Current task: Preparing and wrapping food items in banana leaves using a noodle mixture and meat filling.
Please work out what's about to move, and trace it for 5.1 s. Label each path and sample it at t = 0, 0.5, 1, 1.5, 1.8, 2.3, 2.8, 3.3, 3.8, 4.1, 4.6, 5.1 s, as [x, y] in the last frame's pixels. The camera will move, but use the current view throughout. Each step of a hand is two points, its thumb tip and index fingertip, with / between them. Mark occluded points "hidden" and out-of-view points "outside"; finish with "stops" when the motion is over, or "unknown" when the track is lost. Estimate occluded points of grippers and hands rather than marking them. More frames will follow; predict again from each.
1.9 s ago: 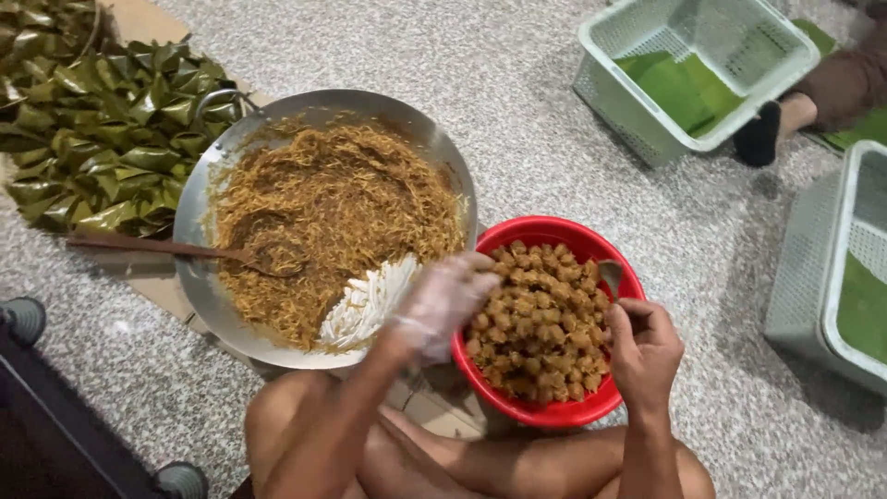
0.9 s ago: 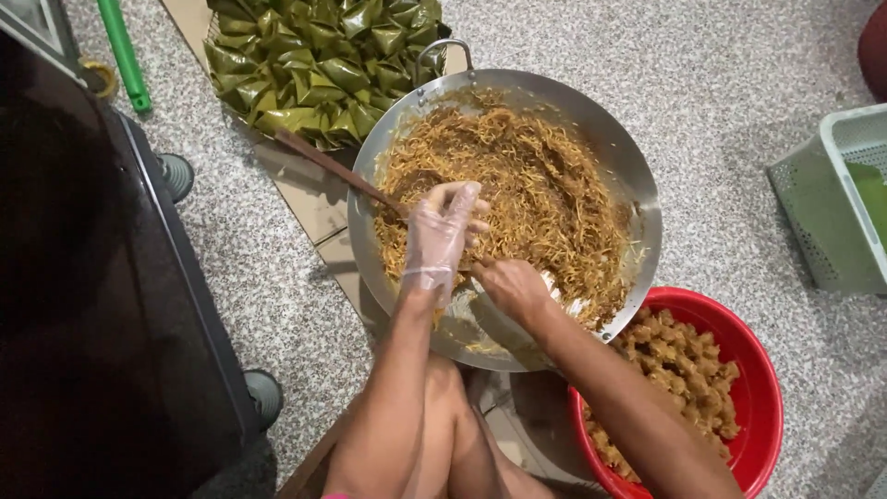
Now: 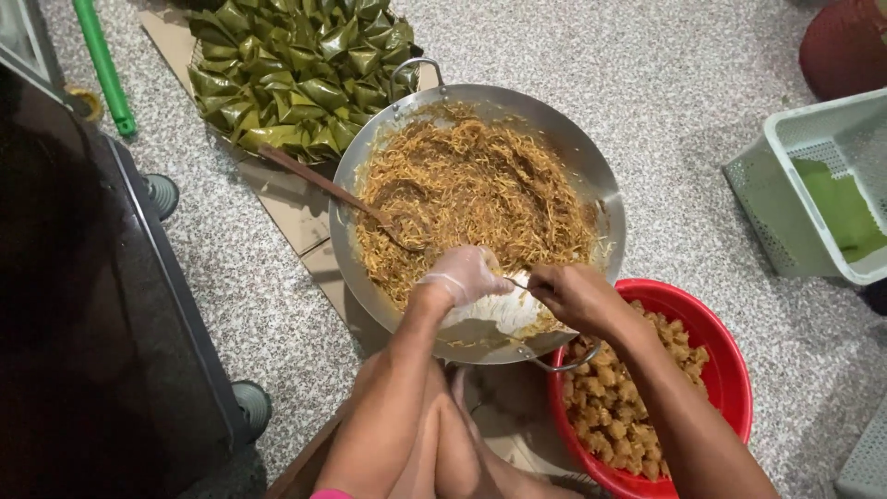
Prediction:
small metal spoon: [518, 284] [534, 265] [543, 267] [594, 292] [654, 344] [672, 368] [670, 369] [672, 368] [675, 367] [682, 369] [783, 388] [791, 391]
ball of brown shredded filling: [495, 270] [491, 246] [495, 248] [490, 243] [480, 249] [478, 258] [485, 258] [489, 252] [483, 250] [485, 254] [591, 343] hidden
left hand: [512, 298]/[495, 286] [502, 258]/[501, 223] [516, 249]/[512, 231] [495, 235]/[499, 224] [474, 205]/[507, 235] [492, 230]/[496, 235] [500, 236]/[508, 230] [502, 238]/[501, 224] [492, 221]/[506, 239] [499, 221]/[512, 233] [607, 303]/[603, 357] [723, 371]/[693, 359]
right hand: [540, 295]/[538, 297] [556, 285]/[562, 284] [565, 283]/[565, 285] [605, 324]/[605, 316] [655, 379]/[654, 373] [672, 399]/[674, 389] [670, 401]/[673, 390] [673, 399]/[676, 389] [676, 399]/[679, 390] [682, 401]/[684, 391] [779, 421]/[782, 416] [785, 420]/[788, 413]

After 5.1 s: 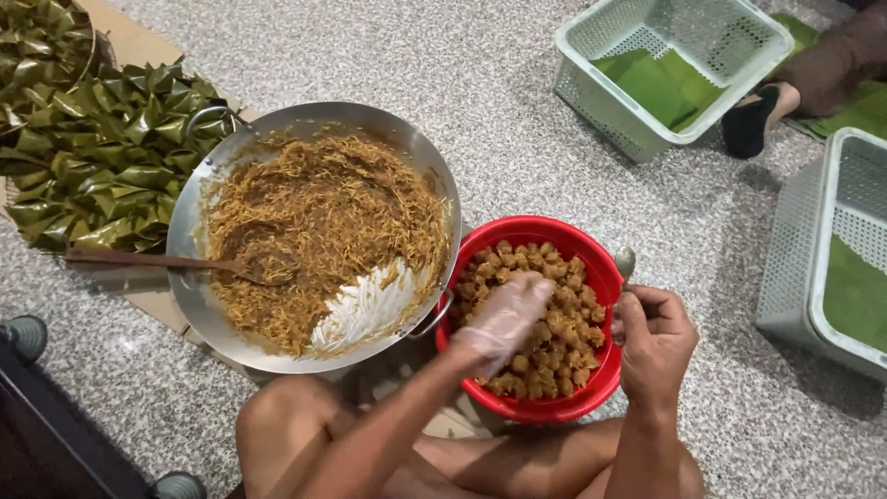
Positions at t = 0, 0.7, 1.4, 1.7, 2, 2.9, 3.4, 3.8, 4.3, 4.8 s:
small metal spoon: [625, 270] [356, 295] [362, 312] [364, 319] [360, 300] [382, 247] [451, 256] [444, 265] [405, 270] [439, 262]
ball of brown shredded filling: hidden hidden hidden [351, 328] [342, 303] [347, 249] [342, 252] [323, 255] [360, 247] [342, 243]
left hand: [552, 279]/[544, 277] [196, 226]/[232, 214] [211, 213]/[246, 206] [213, 212]/[245, 205] [276, 234]/[274, 218] [350, 230]/[354, 234] [332, 224]/[347, 232] [316, 225]/[332, 233] [387, 248]/[381, 229] [319, 213]/[351, 219]
right hand: [628, 299]/[630, 291] [382, 295]/[378, 293] [344, 297]/[337, 306] [382, 308]/[381, 315] [382, 297]/[382, 299] [402, 265]/[399, 262] [466, 285]/[462, 286] [461, 292]/[456, 295] [418, 284]/[409, 279] [455, 294]/[449, 290]

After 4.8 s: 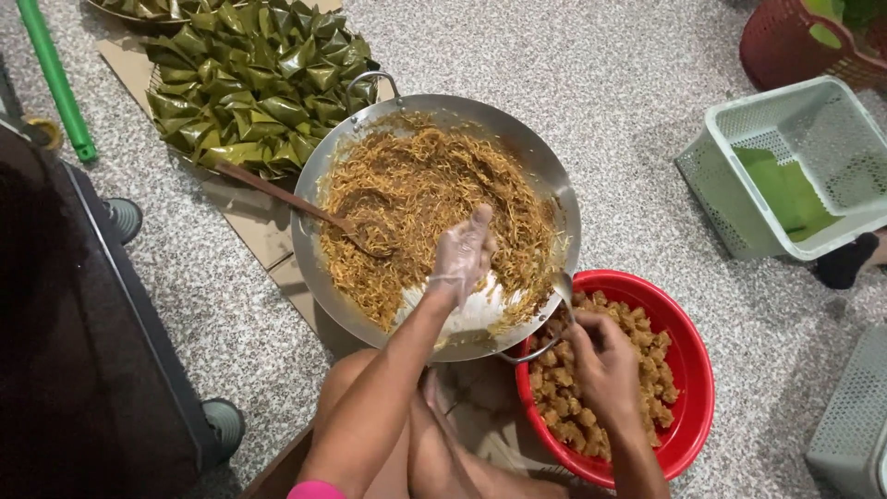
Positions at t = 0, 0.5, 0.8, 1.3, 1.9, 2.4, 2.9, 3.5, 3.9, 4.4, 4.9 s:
small metal spoon: [565, 294] [639, 353] [642, 354] [644, 355] [725, 359] [754, 367] [793, 372] [734, 356] [477, 289] [421, 265] [431, 282]
ball of brown shredded filling: [485, 245] [476, 249] [483, 256] [491, 261] [492, 266] [573, 315] hidden hidden hidden hidden hidden
left hand: [483, 212]/[496, 225] [474, 214]/[486, 249] [481, 215]/[496, 246] [473, 264]/[506, 254] [490, 237]/[506, 248] [586, 307]/[586, 294] [679, 370]/[660, 368] [572, 256]/[566, 253] [338, 183]/[382, 185] [333, 172]/[370, 174] [341, 169]/[377, 174]
right hand: [573, 330]/[566, 324] [638, 393]/[637, 379] [639, 394]/[640, 380] [641, 395]/[642, 382] [711, 400]/[712, 389] [740, 405]/[738, 394] [774, 405]/[776, 397] [727, 390]/[724, 381] [500, 310]/[501, 308] [439, 267]/[430, 268] [445, 287]/[446, 297]

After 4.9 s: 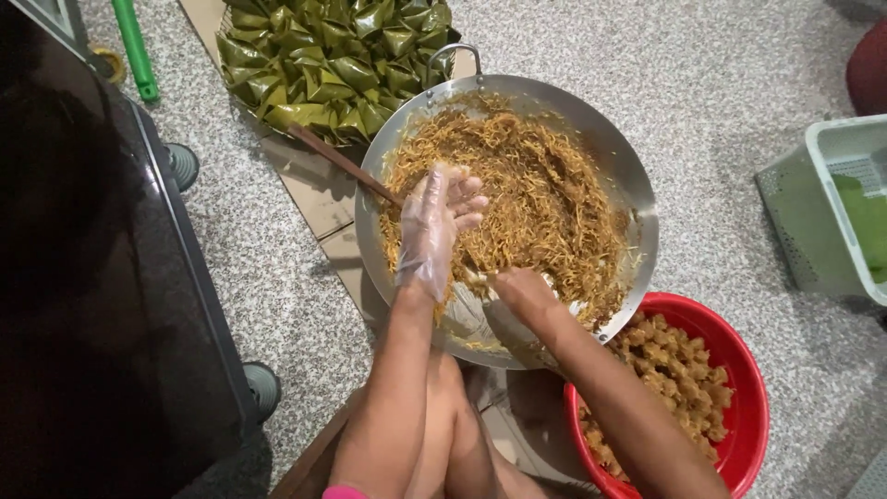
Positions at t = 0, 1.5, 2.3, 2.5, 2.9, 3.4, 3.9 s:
small metal spoon: [484, 281] [673, 399] [689, 407] [688, 406] [698, 411] [787, 437] [808, 442]
ball of brown shredded filling: [475, 284] [521, 257] [528, 257] [526, 261] [524, 265] [582, 302] hidden
left hand: [434, 162]/[465, 169] [541, 227]/[540, 253] [544, 237]/[552, 260] [543, 236]/[550, 236] [542, 234]/[555, 241] [583, 257]/[611, 301] [759, 373]/[719, 319]
right hand: [498, 289]/[497, 299] [675, 434]/[664, 425] [688, 441]/[679, 430] [687, 440]/[681, 429] [696, 446]/[690, 433] [773, 472]/[769, 461] [789, 477]/[788, 465]

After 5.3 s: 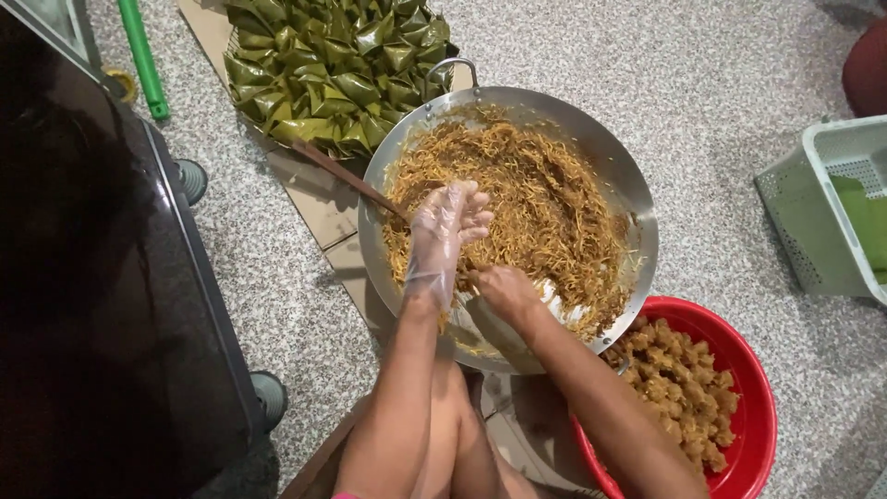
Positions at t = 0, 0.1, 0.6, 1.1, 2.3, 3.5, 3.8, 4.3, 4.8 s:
small metal spoon: [467, 281] [471, 284] [536, 283] [578, 270] [576, 245] [587, 303] stops
ball of brown shredded filling: [462, 281] [462, 285] [518, 276] [536, 250] [532, 252] [524, 260] [508, 248] [539, 268] [523, 257]
left hand: [454, 183]/[473, 184] [455, 180]/[472, 182] [540, 263]/[519, 249] [545, 258]/[545, 228] [555, 252]/[551, 241] [498, 275]/[539, 232] [514, 203]/[527, 225] [499, 296]/[562, 260] [543, 242]/[538, 224]
right hand: [485, 283]/[474, 284] [495, 290]/[483, 293] [550, 297]/[542, 298] [587, 290]/[585, 285] [596, 263]/[595, 271] [605, 328]/[606, 325] [602, 329]/[601, 327] [602, 327]/[605, 324] [611, 330]/[605, 332]

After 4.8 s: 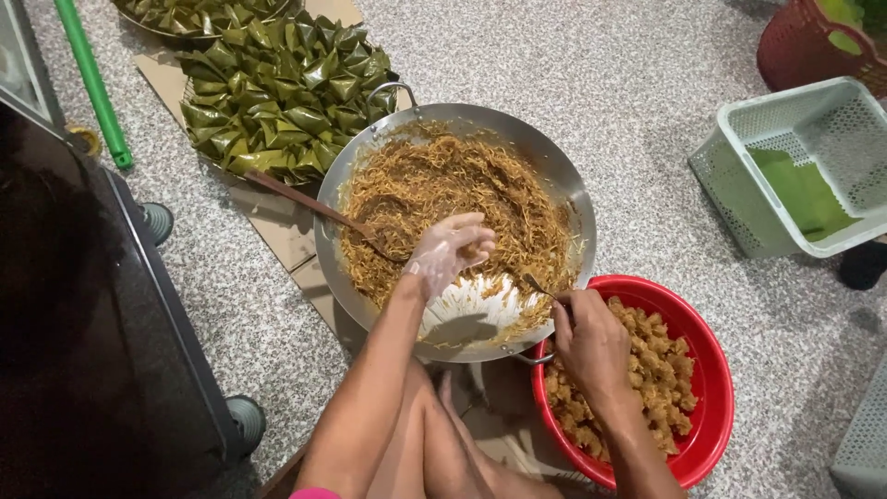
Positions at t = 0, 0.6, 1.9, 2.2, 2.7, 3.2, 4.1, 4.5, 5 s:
small metal spoon: [538, 287] [566, 312] [622, 328] [546, 306] [474, 285] [449, 307] [452, 298] [482, 273] [517, 256]
ball of brown shredded filling: hidden hidden hidden hidden hidden [434, 309] [437, 300] [460, 254] [446, 240]
left hand: [482, 229]/[480, 215] [466, 210]/[488, 224] [394, 205]/[409, 207] [382, 192]/[392, 192] [415, 198]/[414, 192] [412, 194]/[410, 188] [418, 203]/[417, 195] [483, 273]/[479, 251] [449, 207]/[455, 212]
right hand: [561, 305]/[558, 307] [579, 326]/[582, 320] [636, 346]/[634, 340] [515, 274]/[520, 275] [498, 284]/[497, 287] [470, 307]/[466, 313] [475, 300]/[469, 302] [494, 284]/[489, 285] [526, 288]/[523, 279]

